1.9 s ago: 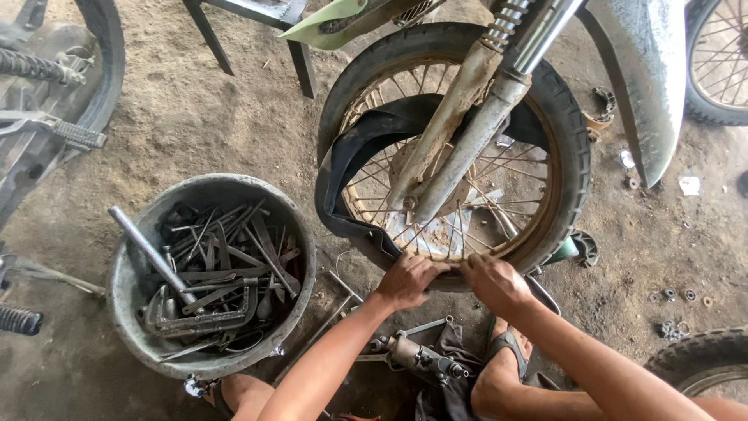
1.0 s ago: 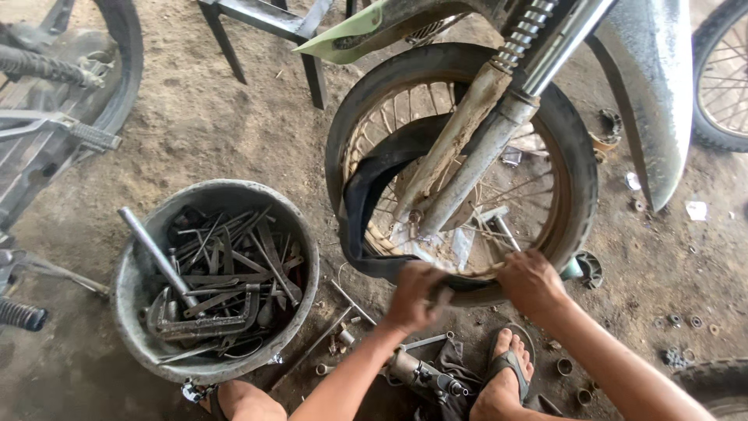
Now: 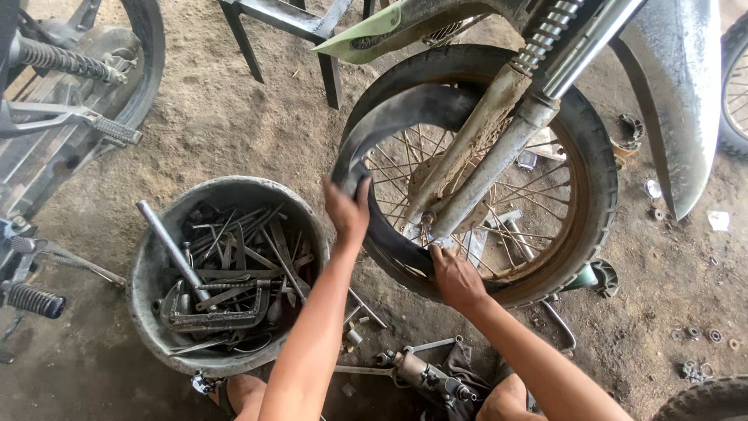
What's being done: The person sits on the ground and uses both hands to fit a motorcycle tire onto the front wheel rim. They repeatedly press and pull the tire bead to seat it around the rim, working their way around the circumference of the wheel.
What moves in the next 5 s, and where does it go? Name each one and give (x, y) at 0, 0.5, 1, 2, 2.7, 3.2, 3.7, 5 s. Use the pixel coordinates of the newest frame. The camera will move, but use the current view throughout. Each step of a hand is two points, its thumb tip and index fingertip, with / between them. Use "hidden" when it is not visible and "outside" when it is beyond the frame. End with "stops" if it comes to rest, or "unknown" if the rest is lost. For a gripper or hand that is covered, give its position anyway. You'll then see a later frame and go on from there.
black rubber inner tube: (356, 152) (355, 162) (353, 164) (359, 175) (364, 172) (365, 173) (373, 164) (368, 174)
left hand: (380, 175)/(335, 169) (414, 302)/(413, 284) (417, 290)/(422, 279) (438, 311)/(446, 281) (456, 308)/(468, 288) (458, 314)/(461, 302) (495, 308)/(496, 290) (478, 290)/(483, 289)
right hand: (435, 275)/(435, 251) (439, 278)/(439, 266) (451, 273)/(451, 266) (481, 279)/(483, 278) (509, 296)/(506, 293) (506, 297)/(506, 301) (502, 287)/(502, 286) (513, 297)/(511, 295)

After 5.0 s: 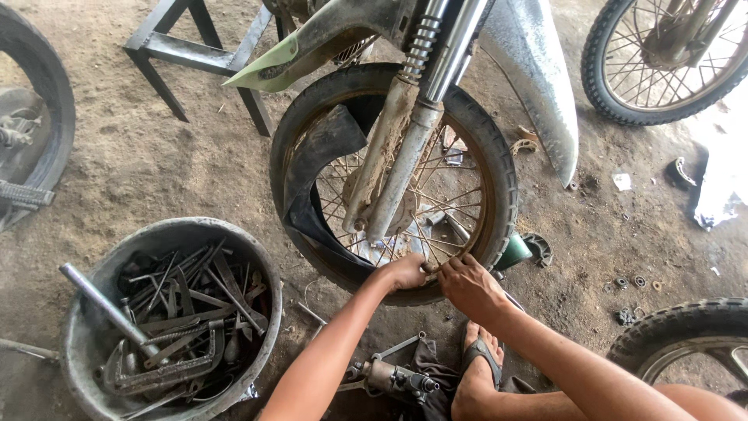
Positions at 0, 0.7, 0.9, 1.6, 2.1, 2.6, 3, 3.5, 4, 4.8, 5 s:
black rubber inner tube: (300, 193) (297, 209) (300, 215) (304, 220) (301, 214) (299, 212) (299, 212) (296, 208) (304, 210) (327, 258) (326, 257)
left hand: (425, 283)/(431, 281) (361, 300)/(360, 290) (364, 298)/(364, 287) (376, 299)/(380, 291) (391, 305)/(394, 284) (394, 306)/(403, 293) (383, 309)/(395, 294) (391, 308)/(401, 291) (374, 300)/(384, 293) (363, 281)/(364, 281) (348, 287)/(347, 287)
right hand: (451, 282)/(449, 280) (446, 281)/(441, 280) (435, 274)/(437, 273) (408, 274)/(412, 272) (418, 277)/(421, 282) (422, 281)/(424, 279) (445, 306)/(443, 279) (454, 282)/(457, 284) (422, 294)/(422, 289) (463, 272)/(467, 259) (442, 284)/(449, 262)

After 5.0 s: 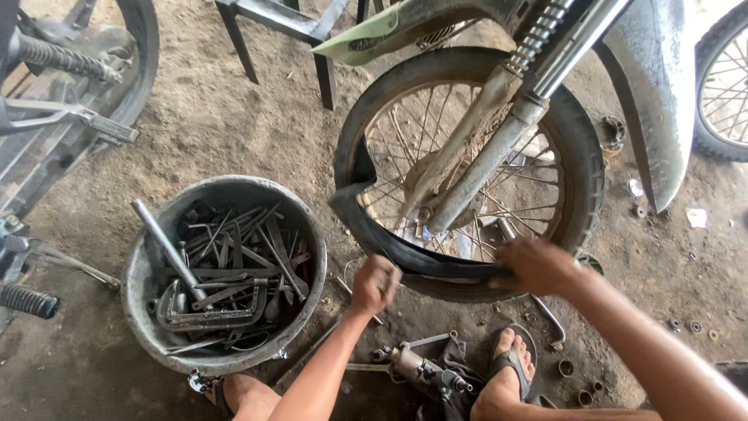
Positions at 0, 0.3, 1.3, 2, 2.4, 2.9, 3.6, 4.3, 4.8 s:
left hand: (397, 273)/(396, 272) (425, 296)/(429, 281) (436, 307)/(434, 292) (444, 304)/(448, 298) (456, 301)/(456, 282) (457, 307)/(450, 299) (468, 317)/(468, 277) (471, 313)/(481, 292) (459, 310)/(472, 290)
right hand: (498, 289)/(507, 268) (470, 282)/(467, 264) (473, 283)/(474, 274) (388, 267)/(391, 249) (409, 260)/(411, 262) (437, 273)/(437, 275) (539, 280)/(529, 267) (535, 277)/(533, 282) (518, 281)/(517, 280)

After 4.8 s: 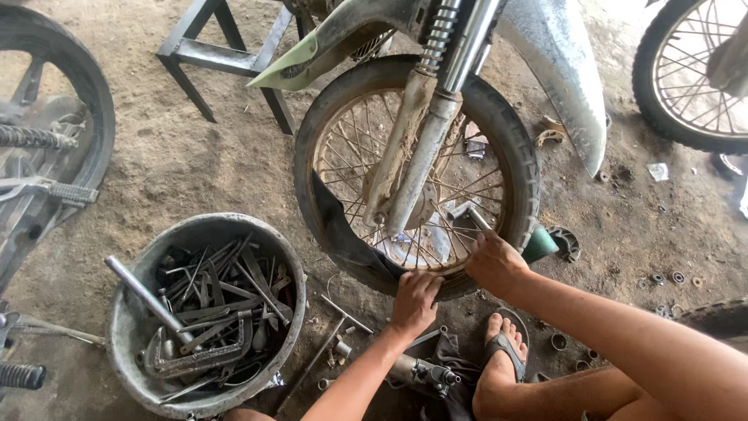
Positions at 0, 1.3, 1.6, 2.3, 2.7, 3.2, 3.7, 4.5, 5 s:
black rubber inner tube: (349, 244) (377, 256) (374, 254) (378, 251) (384, 257) (374, 256) (393, 274) (390, 275) (405, 281)
left hand: (434, 303)/(441, 281) (415, 301)/(406, 281) (399, 299)/(404, 282) (401, 288)/(398, 286) (420, 298)/(413, 289) (422, 297)/(415, 288) (427, 298)/(418, 292) stops
right hand: (479, 264)/(478, 264) (395, 272)/(406, 247) (397, 273)/(408, 262) (402, 249)/(404, 238) (411, 260)/(412, 250) (375, 273)/(398, 261) (392, 275)/(391, 268) (396, 276)/(400, 271) (411, 278)/(417, 277)

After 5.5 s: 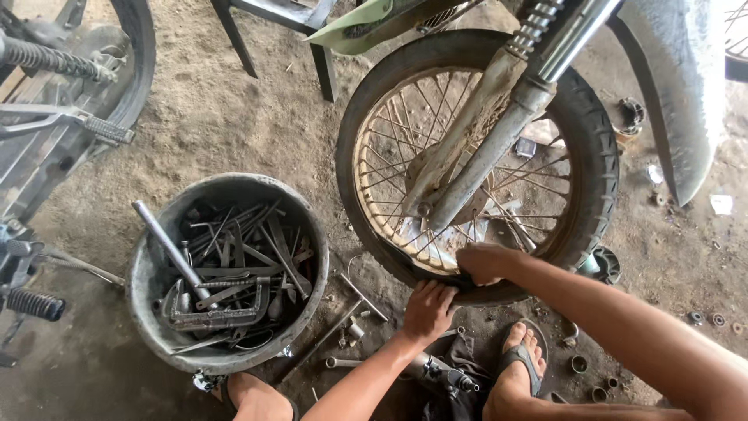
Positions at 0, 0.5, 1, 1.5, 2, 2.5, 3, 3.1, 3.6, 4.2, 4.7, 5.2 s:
left hand: (462, 302)/(455, 292) (454, 304)/(450, 292) (442, 303)/(448, 288) (449, 307)/(448, 291) (430, 291)/(441, 275) (456, 298)/(455, 287) (438, 294)/(448, 278) (442, 292)/(447, 281) (449, 303)/(450, 294) (467, 297)/(457, 300) (451, 289)/(449, 294) (459, 306)/(454, 289)
right hand: (477, 281)/(475, 273) (466, 280)/(470, 281) (454, 278)/(454, 279) (446, 277)/(454, 278) (466, 277)/(475, 275) (449, 303)/(447, 275) (464, 290)/(467, 291) (459, 300)/(453, 281) (457, 294)/(456, 296) (476, 295)/(481, 300) (472, 299)/(471, 298) (466, 293)/(461, 297)

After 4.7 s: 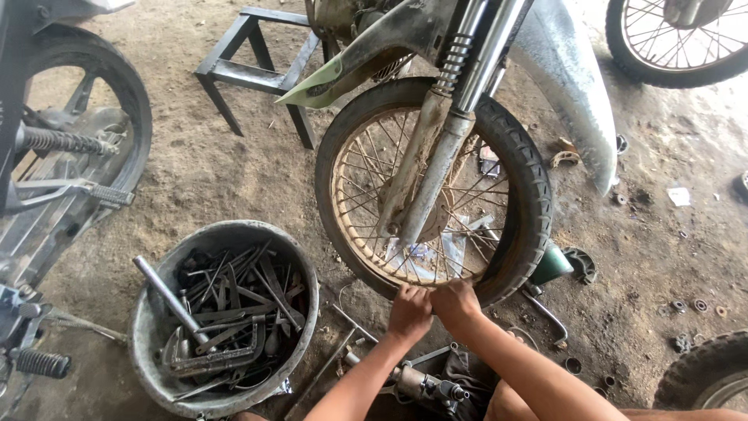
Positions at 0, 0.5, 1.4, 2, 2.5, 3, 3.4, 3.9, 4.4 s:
left hand: (431, 299)/(429, 304) (437, 312)/(430, 297) (472, 307)/(466, 286) (450, 313)/(443, 293) (450, 318)/(443, 302) (447, 318)/(443, 300) (428, 316)/(429, 300) (390, 303)/(399, 298) (370, 293)/(378, 287)
right hand: (451, 306)/(450, 305) (445, 301)/(441, 306) (510, 286)/(477, 266) (477, 288)/(470, 283) (479, 294)/(476, 294) (478, 293)/(479, 293) (470, 302)/(464, 299) (453, 303)/(448, 300) (448, 306)/(446, 302)

